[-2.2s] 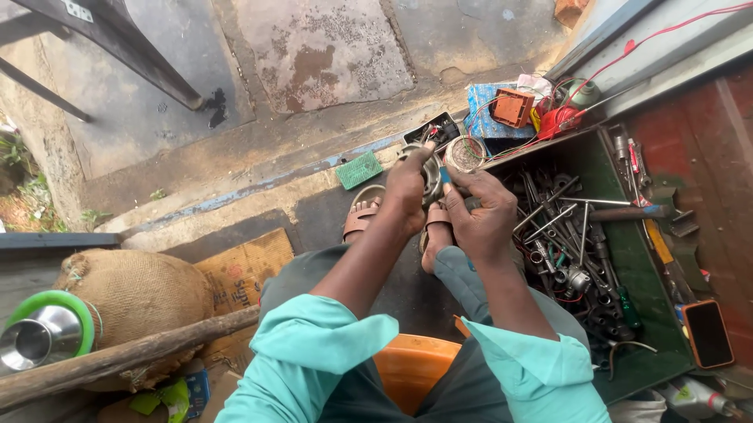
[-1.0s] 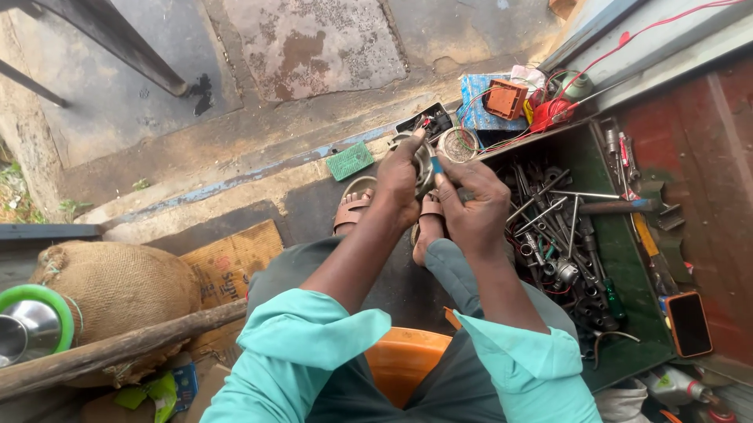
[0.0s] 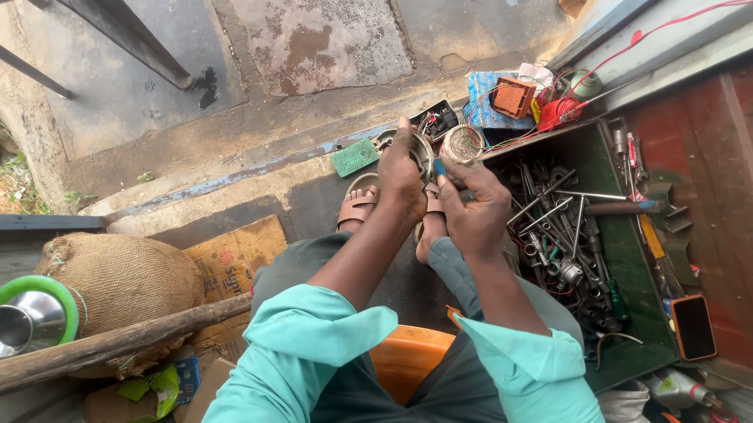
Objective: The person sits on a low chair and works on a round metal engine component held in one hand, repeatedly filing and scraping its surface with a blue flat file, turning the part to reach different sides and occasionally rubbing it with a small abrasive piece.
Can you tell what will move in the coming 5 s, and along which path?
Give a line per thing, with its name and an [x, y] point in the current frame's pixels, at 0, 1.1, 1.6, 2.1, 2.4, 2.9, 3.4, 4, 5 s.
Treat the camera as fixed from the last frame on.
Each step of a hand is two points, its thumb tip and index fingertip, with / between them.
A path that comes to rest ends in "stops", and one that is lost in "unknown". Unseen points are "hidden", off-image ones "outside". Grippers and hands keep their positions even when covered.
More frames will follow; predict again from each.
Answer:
round metal engine component: [413, 157] [410, 151] [417, 155] [419, 156] [420, 154] [426, 172] [414, 161] [415, 156] [419, 162]
left hand: [403, 123]/[423, 136] [403, 118]/[422, 131] [410, 122]/[429, 134] [417, 123]/[434, 138] [419, 122]/[436, 139] [424, 133]/[442, 144] [410, 124]/[429, 139] [415, 120]/[434, 137] [419, 129]/[434, 140]

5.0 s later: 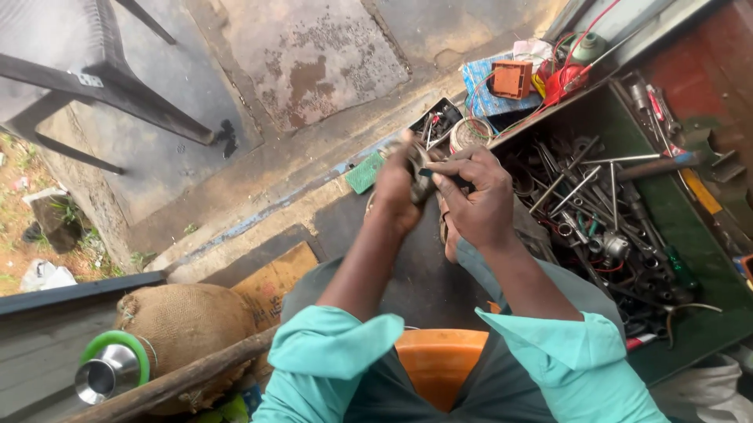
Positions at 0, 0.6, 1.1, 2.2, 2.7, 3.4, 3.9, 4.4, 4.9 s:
round metal engine component: [414, 169] [418, 171] [419, 163] [432, 189] [421, 163] [431, 181] [419, 157] [422, 167] [428, 176]
left hand: [408, 138]/[425, 146] [412, 139]/[430, 151] [407, 131]/[431, 144] [419, 142]/[444, 147] [409, 134]/[432, 141] [417, 138]/[442, 149] [405, 130]/[432, 138] [405, 136]/[427, 140] [409, 136]/[431, 145]

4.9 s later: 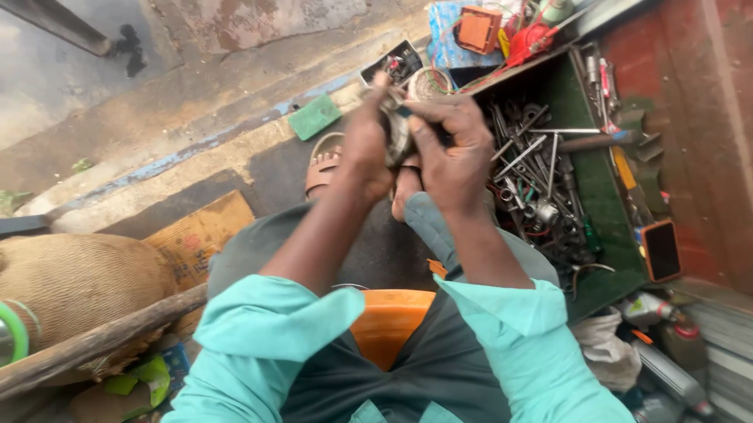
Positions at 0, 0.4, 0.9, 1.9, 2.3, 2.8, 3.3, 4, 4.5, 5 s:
round metal engine component: [393, 125] [383, 106] [391, 118] [390, 101] [383, 100] [388, 104] [395, 118] [386, 96] [394, 118] [382, 103]
left hand: [375, 74]/[399, 88] [362, 61]/[393, 71] [373, 69]/[402, 82] [371, 69]/[400, 79] [368, 68]/[401, 82] [371, 70]/[402, 80] [380, 76]/[405, 88] [367, 65]/[398, 73] [376, 70]/[407, 86] [368, 69]/[399, 80]

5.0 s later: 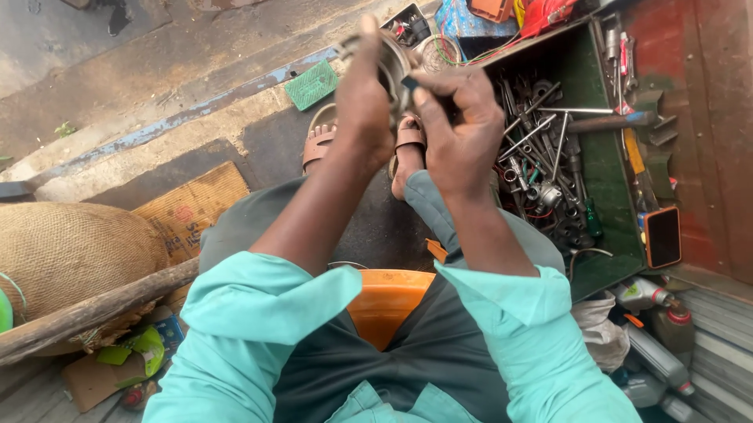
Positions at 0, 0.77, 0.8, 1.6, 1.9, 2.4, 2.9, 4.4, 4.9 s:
round metal engine component: [385, 74] [379, 68] [375, 63] [390, 90] [384, 87] [376, 76] [372, 74] stops
left hand: [369, 35]/[403, 49] [361, 29]/[398, 43] [354, 23]/[394, 39] [365, 35]/[398, 51] [360, 33]/[391, 46] [353, 30]/[389, 41] [351, 32]/[389, 47] [354, 34]/[379, 53] [350, 28]/[384, 53]

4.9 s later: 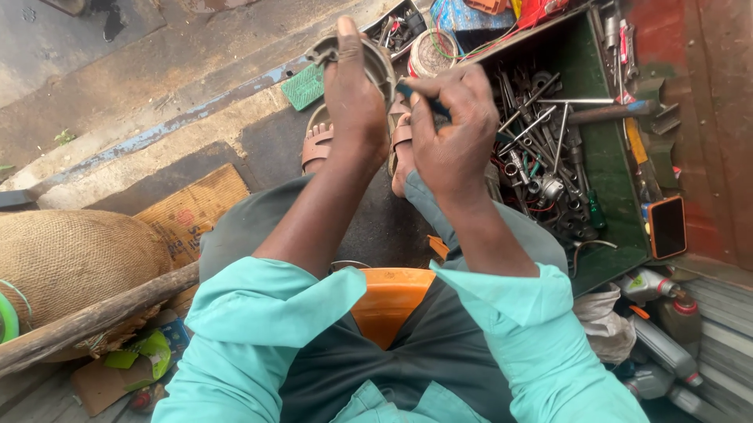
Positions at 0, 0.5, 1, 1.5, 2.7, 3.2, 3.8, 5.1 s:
round metal engine component: [360, 72] [360, 75] [363, 84] [373, 92] [377, 91] [378, 98] [363, 85] [369, 81]
blue flat file: [406, 90] [406, 89] [406, 89] [409, 88] [403, 88] [398, 84] [387, 88] [377, 91]
left hand: [338, 31]/[374, 54] [343, 37]/[371, 55] [340, 38]/[381, 55] [353, 45]/[390, 59] [355, 38]/[393, 53] [362, 49]/[393, 57] [344, 31]/[371, 50] [359, 32]/[391, 50]
right hand: [416, 97]/[412, 87] [418, 96]/[414, 87] [414, 98]/[413, 87] [415, 97]/[412, 84] [414, 98]/[410, 82] [408, 92]/[410, 80] [397, 103]/[396, 89] [388, 99]/[391, 91]

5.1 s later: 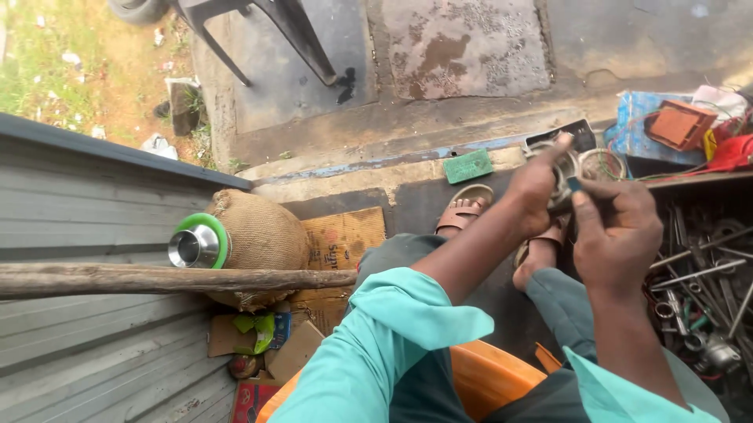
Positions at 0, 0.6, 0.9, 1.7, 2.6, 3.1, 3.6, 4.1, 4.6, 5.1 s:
round metal engine component: [558, 176] [567, 190] [574, 187] [574, 188] [581, 187] [565, 167] [571, 173] [570, 176] [566, 174] [562, 172]
blue flat file: [574, 186] [582, 182] [585, 181] [588, 184] [610, 188] [597, 189] [601, 184] [601, 182] [598, 184] [592, 191]
left hand: [566, 138]/[588, 158] [575, 147]/[589, 168] [577, 142]/[591, 163] [581, 147]/[598, 165] [583, 145]/[606, 165] [563, 134]/[587, 148] [572, 142]/[595, 155] [567, 141]/[596, 151] [565, 141]/[591, 156] [562, 140]/[589, 154]
right hand: [583, 195]/[588, 189] [584, 198]/[588, 189] [587, 194]/[592, 186] [594, 198]/[596, 189] [616, 199]/[616, 189] [603, 196]/[603, 186] [608, 194]/[607, 175] [605, 193]/[605, 177] stops

